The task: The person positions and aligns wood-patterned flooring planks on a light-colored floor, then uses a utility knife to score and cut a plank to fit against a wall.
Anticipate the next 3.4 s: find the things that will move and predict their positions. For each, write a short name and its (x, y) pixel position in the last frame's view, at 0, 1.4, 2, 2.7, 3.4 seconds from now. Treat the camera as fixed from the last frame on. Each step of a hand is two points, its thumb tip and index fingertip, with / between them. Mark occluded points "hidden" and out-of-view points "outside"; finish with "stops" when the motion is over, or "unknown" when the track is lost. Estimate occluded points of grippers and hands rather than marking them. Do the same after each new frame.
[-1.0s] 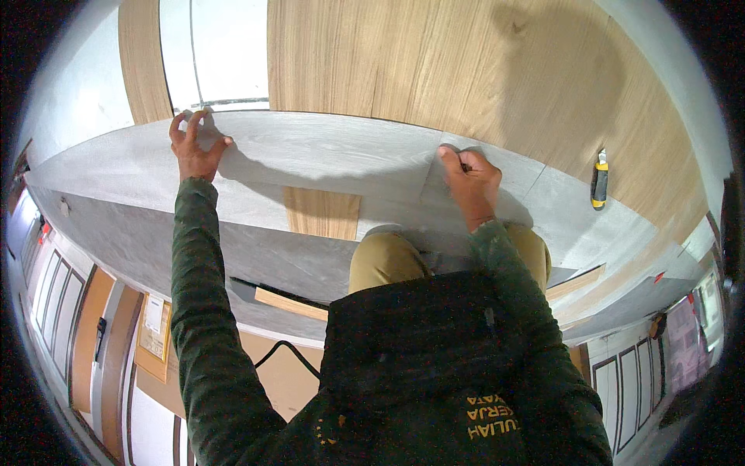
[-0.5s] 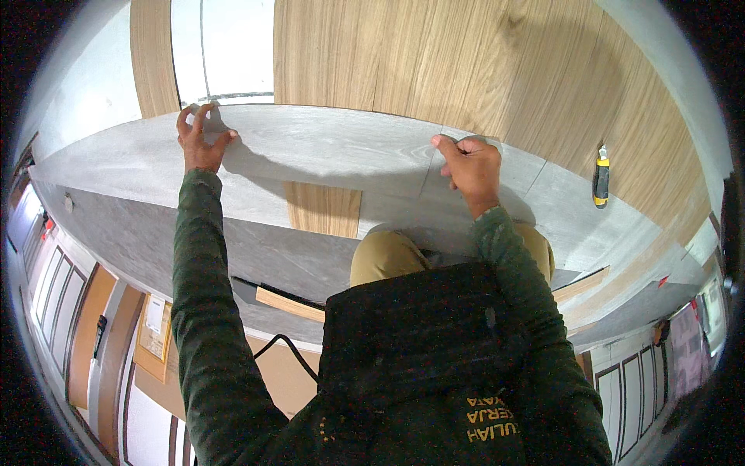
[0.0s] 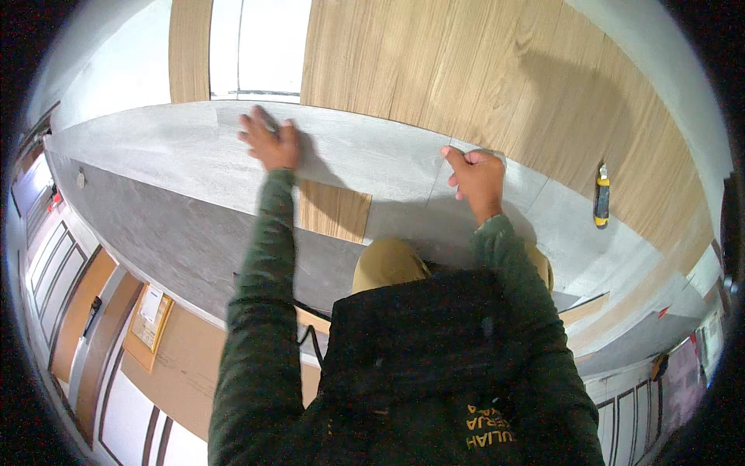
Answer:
yellow and black utility knife: (602, 196) (602, 196) (602, 188) (376, 106) (319, 113)
left hand: (291, 122)/(251, 107) (339, 119)/(301, 113) (339, 114)/(299, 109) (332, 123)/(298, 125) (342, 128)/(306, 127)
right hand: (442, 150)/(453, 173) (431, 35)/(435, 3) (591, 185)/(609, 177) (395, 113)/(395, 96) (340, 121)/(336, 101)

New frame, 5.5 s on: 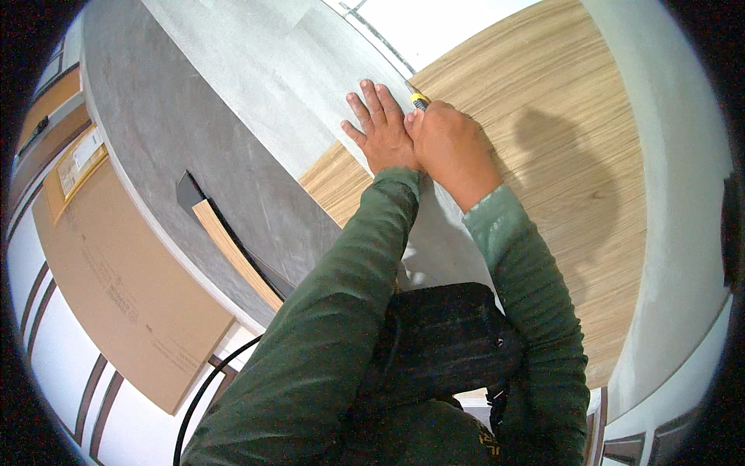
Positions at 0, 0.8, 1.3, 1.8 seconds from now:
yellow and black utility knife: (421, 105) (437, 124) (450, 144) (462, 159)
right hand: (410, 116)/(432, 125) (430, 133)/(446, 145) (446, 154)/(460, 161) (456, 171)/(470, 176)

